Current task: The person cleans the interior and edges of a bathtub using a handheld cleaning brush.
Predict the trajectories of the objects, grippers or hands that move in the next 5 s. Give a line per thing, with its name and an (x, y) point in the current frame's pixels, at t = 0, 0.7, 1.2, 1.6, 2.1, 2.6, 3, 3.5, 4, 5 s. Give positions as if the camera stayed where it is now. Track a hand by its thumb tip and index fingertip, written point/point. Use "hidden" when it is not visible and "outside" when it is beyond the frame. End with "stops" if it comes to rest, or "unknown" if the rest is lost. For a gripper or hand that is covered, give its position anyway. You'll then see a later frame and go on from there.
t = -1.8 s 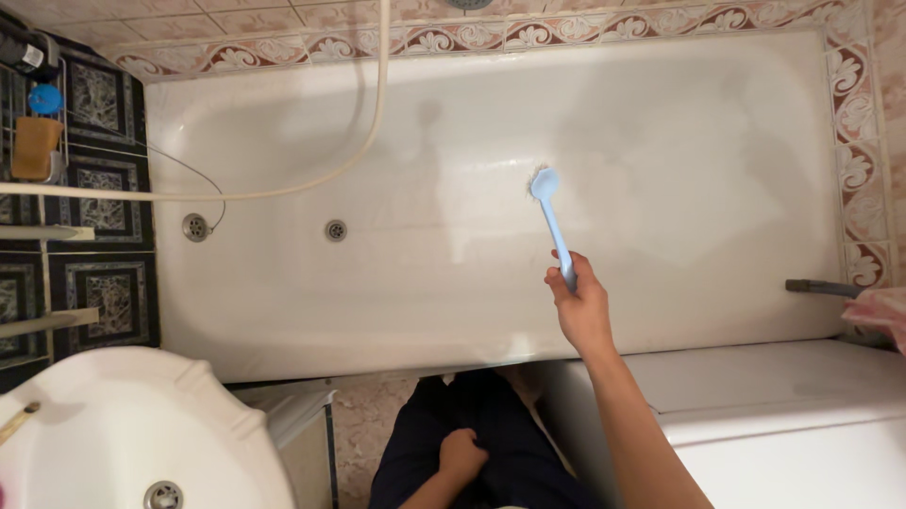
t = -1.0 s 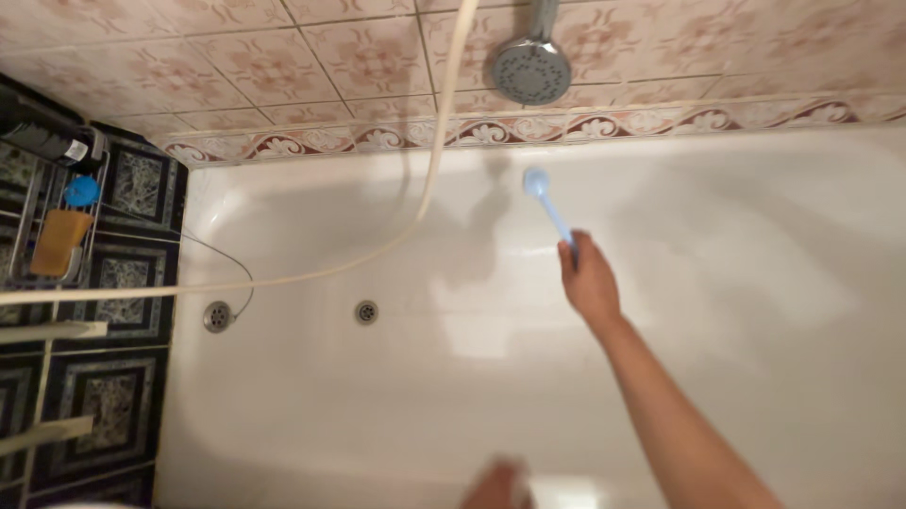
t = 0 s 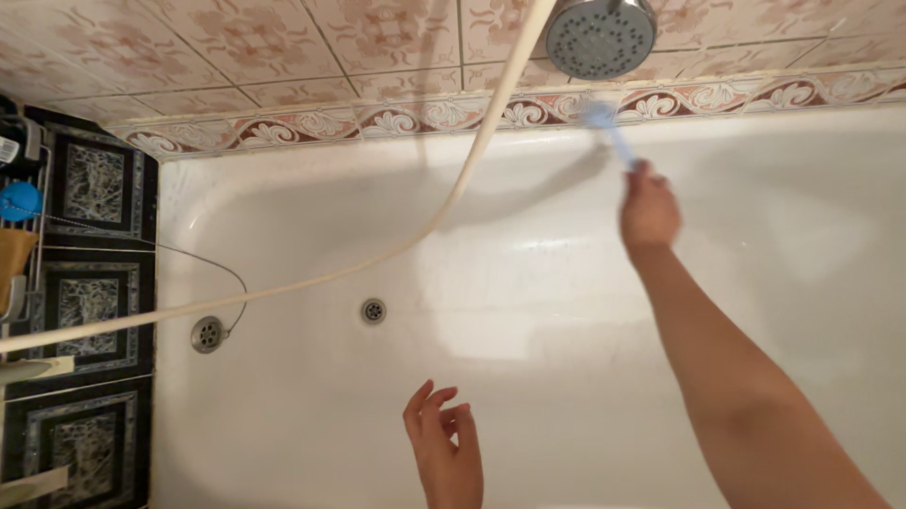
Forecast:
light blue cleaning brush: (619, 141) (613, 149) (546, 132) (607, 110) (638, 118) (621, 127) (660, 143) (512, 157) (585, 159) (555, 198)
left hand: (461, 406)/(445, 382) (462, 407)/(437, 382) (471, 408)/(452, 385) (475, 410)/(458, 387) (479, 412)/(466, 393) (480, 406)/(464, 383) (482, 405)/(466, 383) (480, 406)/(465, 383) (478, 401)/(462, 380) outside
right hand: (616, 174)/(621, 163) (625, 175)/(631, 167) (578, 154)/(581, 150) (600, 150)/(613, 145) (614, 153)/(606, 160) (599, 162)/(595, 167) (633, 167)/(627, 175) (529, 191)/(536, 186) (583, 192)/(592, 192) (541, 236)/(534, 249)

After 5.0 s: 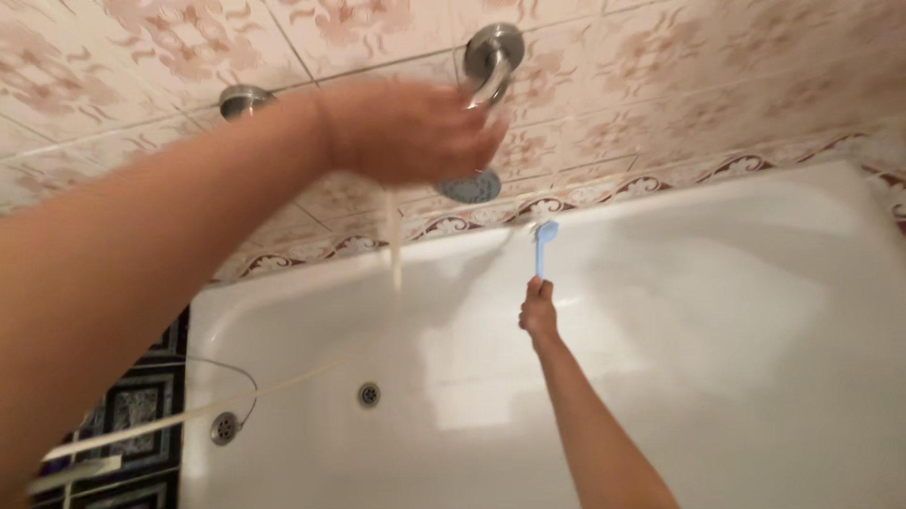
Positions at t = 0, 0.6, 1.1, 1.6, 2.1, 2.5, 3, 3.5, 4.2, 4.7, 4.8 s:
light blue cleaning brush: (541, 257) (553, 300) (518, 275) (574, 288) (520, 268) (472, 270) (482, 271) (465, 269) (536, 256) (585, 264) (551, 260)
left hand: (442, 153)/(480, 126) (346, 48)/(405, 14) (382, 20)/outside (430, 150)/(429, 105) (441, 139)/(438, 138) (441, 147)/(438, 155) (441, 143)/(436, 152) (443, 142)/(438, 150) (436, 134)/(433, 141) (436, 131)/(433, 135) (438, 128)/(434, 131)
right hand: (534, 281)/(531, 293) (551, 314)/(533, 320) (520, 285)/(500, 290) (572, 300)/(555, 305) (522, 273)/(505, 278) (473, 278)/(460, 284) (486, 278)/(476, 287) (473, 283)/(466, 293) (529, 270)/(526, 276) (574, 274)/(577, 282) (549, 278)/(555, 284)

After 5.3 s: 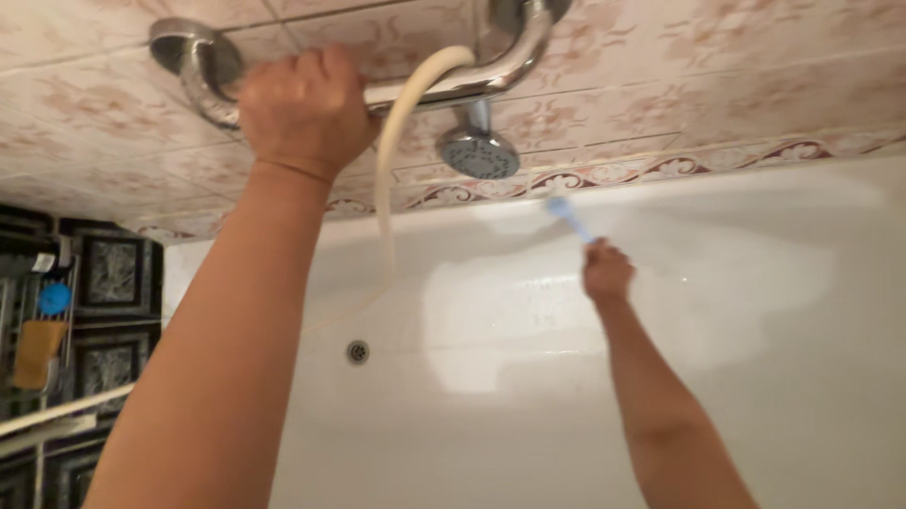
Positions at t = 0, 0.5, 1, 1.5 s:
light blue cleaning brush: (579, 228) (621, 252) (573, 322) (586, 325)
left hand: (352, 69)/(329, 85) (303, 101)/(280, 126) (330, 166)/(280, 152) (268, 145)/(229, 139)
right hand: (584, 245)/(593, 244) (625, 268)/(629, 276) (568, 343)/(559, 345) (586, 344)/(574, 337)

